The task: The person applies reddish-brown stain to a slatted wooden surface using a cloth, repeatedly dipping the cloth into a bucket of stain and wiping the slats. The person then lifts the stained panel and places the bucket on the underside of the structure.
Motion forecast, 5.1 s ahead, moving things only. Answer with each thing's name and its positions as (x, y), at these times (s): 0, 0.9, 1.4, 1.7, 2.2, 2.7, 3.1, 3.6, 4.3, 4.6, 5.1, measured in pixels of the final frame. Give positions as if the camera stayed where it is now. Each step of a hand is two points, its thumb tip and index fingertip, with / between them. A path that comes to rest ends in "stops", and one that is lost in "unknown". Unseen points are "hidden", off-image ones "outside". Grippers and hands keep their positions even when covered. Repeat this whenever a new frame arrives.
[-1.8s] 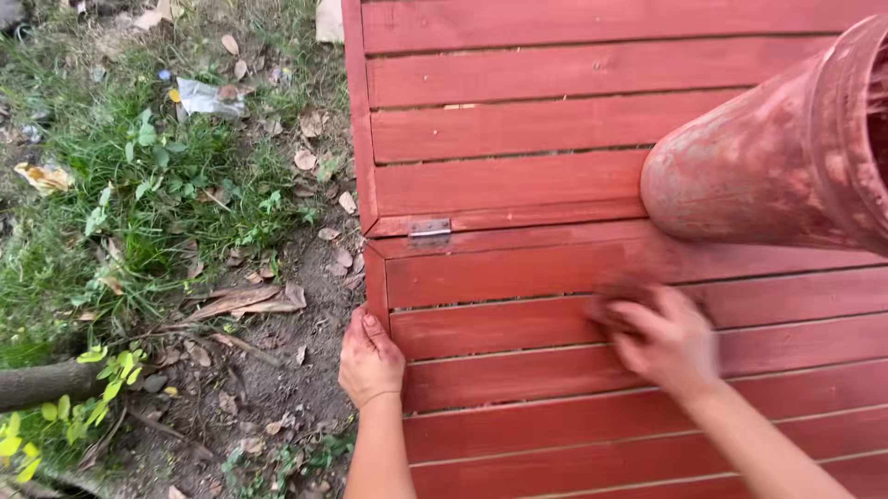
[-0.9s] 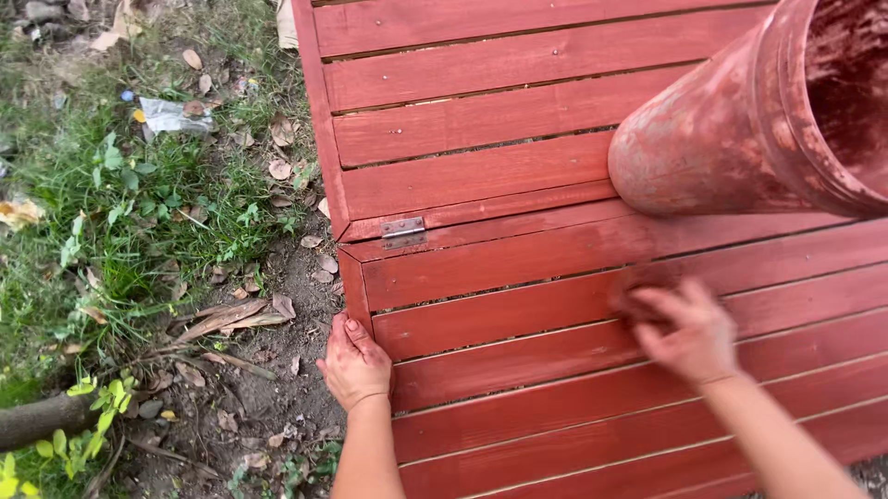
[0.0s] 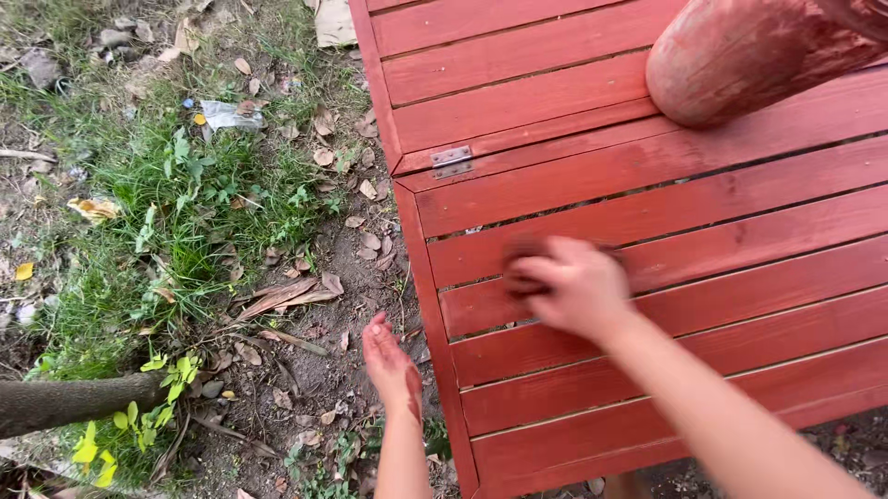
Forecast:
stain-soaked reddish-brown cloth: (538, 270) (538, 290) (572, 297) (414, 374) (824, 324) (465, 399) (677, 338) (752, 360) (494, 344) (590, 328) (813, 296)
left hand: (376, 322)/(383, 311) (397, 329)/(397, 320) (376, 370)/(381, 359) (322, 389)/(331, 377) (403, 367)/(406, 358) (375, 364)/(370, 351) (526, 365)/(524, 345) (660, 365)/(654, 349) (528, 357)/(455, 318) (616, 325)/(563, 300) (860, 311)/(833, 248)
right hand: (538, 291)/(524, 271) (532, 317)/(518, 299) (574, 324)/(559, 301) (401, 408)/(388, 401) (783, 313)/(832, 294) (431, 425)/(439, 386) (652, 355)/(676, 327) (790, 326)/(757, 308) (681, 352)/(669, 336) (715, 354)/(703, 337) outside

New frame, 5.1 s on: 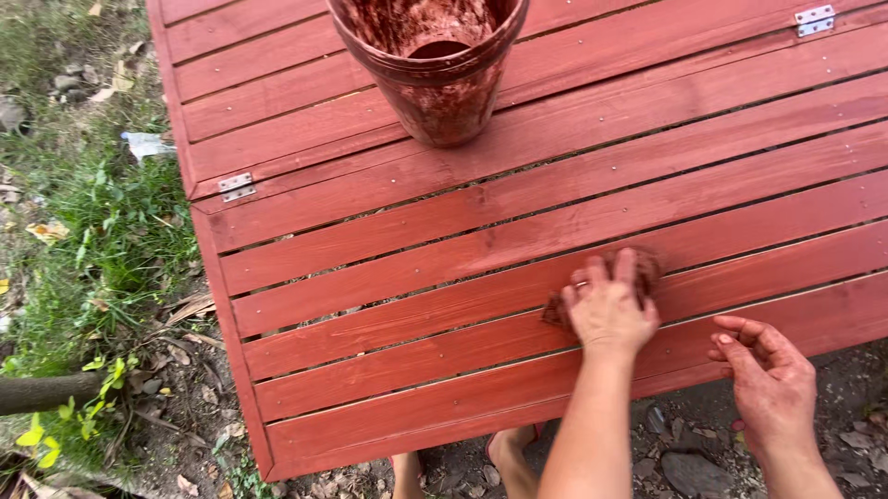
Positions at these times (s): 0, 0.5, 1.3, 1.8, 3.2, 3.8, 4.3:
stain-soaked reddish-brown cloth: (610, 287) (356, 339) (197, 410) (581, 260) (783, 144) (519, 119) (507, 130)
stain-covered plastic bucket: (433, 58) (433, 58) (433, 58) (433, 58) (433, 58) (475, 98) (499, 77)
left hand: (651, 300)/(625, 239) (373, 340)/(331, 312) (208, 399)/(161, 392) (533, 260)/(533, 255) (450, 206)/(432, 206) (495, 176)/(447, 179) (522, 176)/(459, 160)
right hand: (719, 336)/(719, 319) (502, 335)/(496, 322) (456, 327)/(454, 301) (590, 263)/(576, 202) (774, 152)/(779, 119) (496, 91)/(459, 69) (500, 105)/(494, 89)

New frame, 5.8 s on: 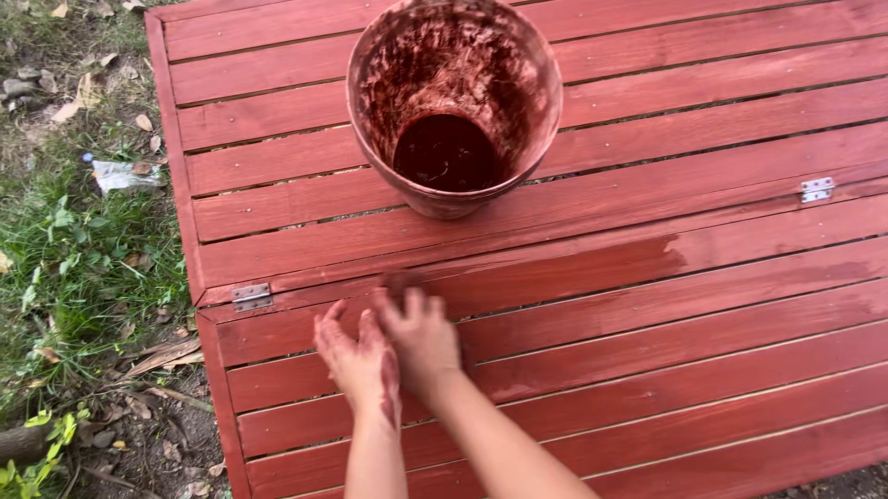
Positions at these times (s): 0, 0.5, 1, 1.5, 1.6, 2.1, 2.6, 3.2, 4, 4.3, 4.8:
stain-soaked reddish-brown cloth: (411, 308) (646, 253) (314, 328) (320, 306) (357, 296) (563, 262) (787, 232) (642, 261) (781, 241) (609, 299) (834, 257)
left hand: (369, 312)/(345, 305) (375, 329)/(355, 321) (281, 396)/(256, 389) (323, 397)/(301, 387) (349, 387)/(327, 378) (551, 323)/(530, 307) (701, 296)/(685, 278) (601, 326)/(586, 310) (627, 308)/(615, 293) (603, 320)/(587, 307) (658, 298)/(649, 283)
right hand: (393, 339)/(383, 290) (638, 264)/(650, 234) (284, 336)/(256, 301) (330, 317)/(304, 286) (370, 311)/(345, 280) (576, 277)/(557, 248) (797, 245)/(786, 212) (620, 262)/(629, 234) (777, 247)/(783, 210) (597, 305)/(576, 287) (832, 256)/(813, 229)

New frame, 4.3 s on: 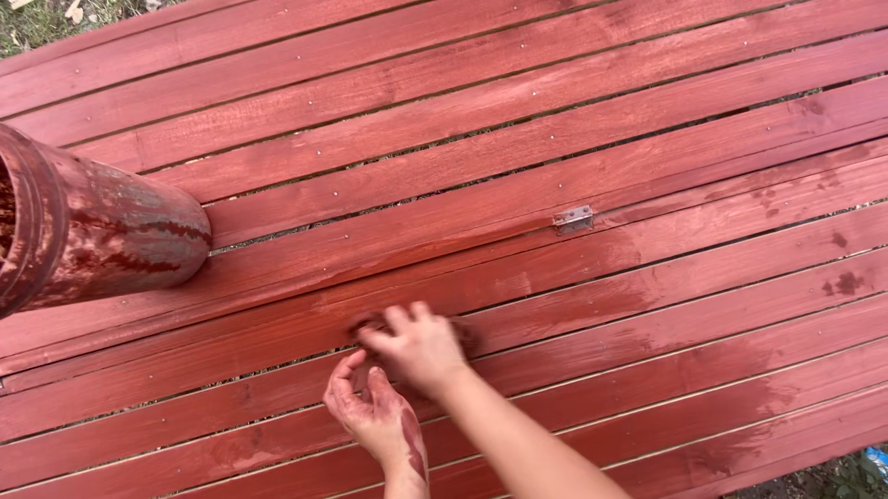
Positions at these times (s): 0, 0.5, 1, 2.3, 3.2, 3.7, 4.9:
stain-soaked reddish-brown cloth: (405, 340) (649, 275) (459, 331) (364, 304) (339, 381) (556, 365) hidden
stain-covered plastic bucket: (86, 225) (86, 225) (86, 225) (86, 225) (86, 225) outside (193, 294)
left hand: (379, 369)/(362, 355) (439, 340)/(429, 324) (420, 359)/(407, 344) (281, 414)/(265, 400) (131, 433)/(110, 422) (30, 234)/(53, 270) (266, 369)/(216, 365)
right hand: (393, 347)/(365, 330) (651, 272)/(625, 246) (446, 331)/(430, 315) (356, 328)/(364, 273) (355, 390)/(329, 359) (556, 340)/(579, 301) (211, 272)/(208, 239)

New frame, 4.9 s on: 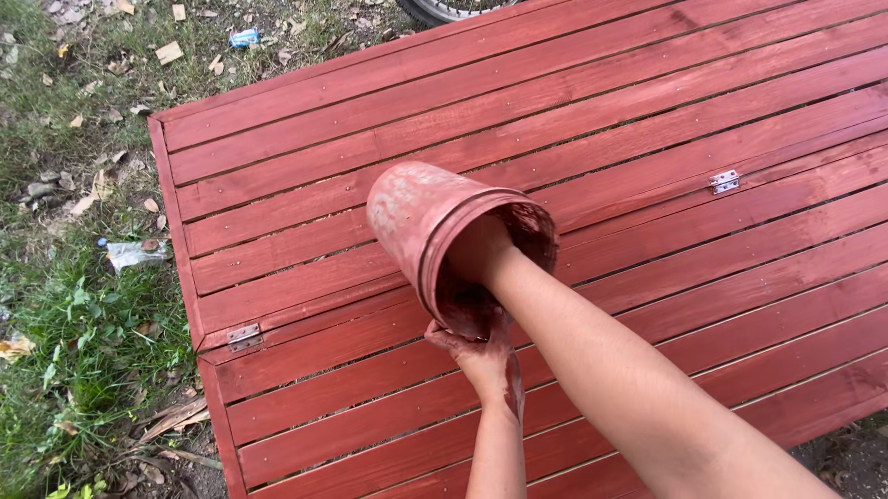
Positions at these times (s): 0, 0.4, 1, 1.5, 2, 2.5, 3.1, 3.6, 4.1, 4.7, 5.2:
stain-soaked reddish-brown cloth: hidden (483, 274) (611, 370) (720, 307) (559, 348) (434, 355) (594, 309) (838, 236) (738, 333) (778, 294) (721, 326)
stain-covered plastic bucket: (461, 243) (462, 241) (357, 174) (387, 188) stops
left hand: (499, 309)/(453, 311) (492, 302)/(452, 301) (366, 215)/(345, 245) (510, 356)/(496, 359) (470, 376)/(454, 370) (368, 423)/(347, 418) (521, 373)/(507, 365) (663, 321)/(649, 310) (619, 341)/(606, 330) (625, 331)/(611, 323) (637, 350)/(622, 339)
right hand: (440, 239)/(430, 216) (469, 242)/(459, 215) (613, 354)/(618, 326) (724, 302)/(743, 271) (549, 363)/(554, 321) (426, 380)/(405, 346) (605, 321)/(580, 298) (839, 242)/(821, 209) (720, 339)/(737, 296) (781, 290)/(777, 270) (709, 337)/(710, 305)

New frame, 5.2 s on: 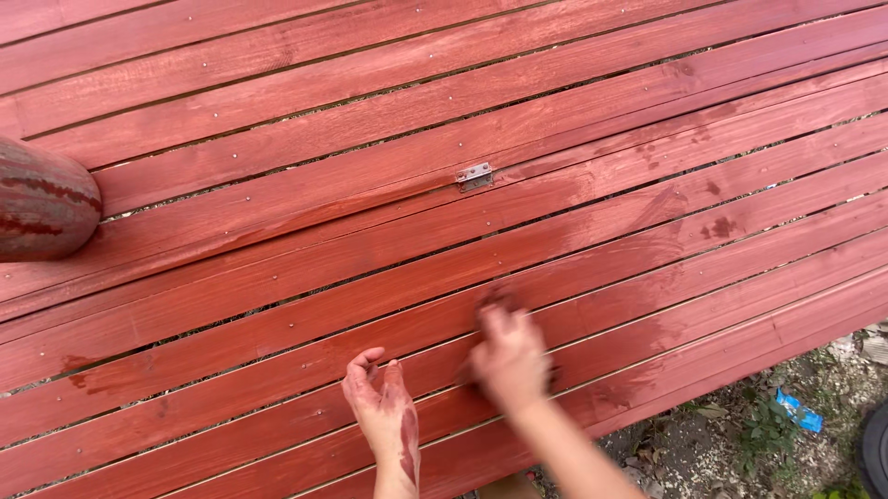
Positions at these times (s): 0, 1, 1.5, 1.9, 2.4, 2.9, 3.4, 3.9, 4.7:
stain-soaked reddish-brown cloth: (499, 333) (552, 278) (202, 370) outside outside outside (169, 323) (428, 265) (706, 216)
left hand: (395, 364)/(380, 352) (310, 397)/(298, 388) (120, 470)/(101, 463) outside outside outside (118, 438)/(105, 427) (381, 356)/(375, 343) (480, 338)/(475, 325)
right hand: (489, 344)/(490, 310) (544, 285)/(559, 250) (182, 407)/(187, 354) outside outside outside (184, 383)/(139, 332) (429, 310)/(408, 261) (688, 237)/(711, 177)

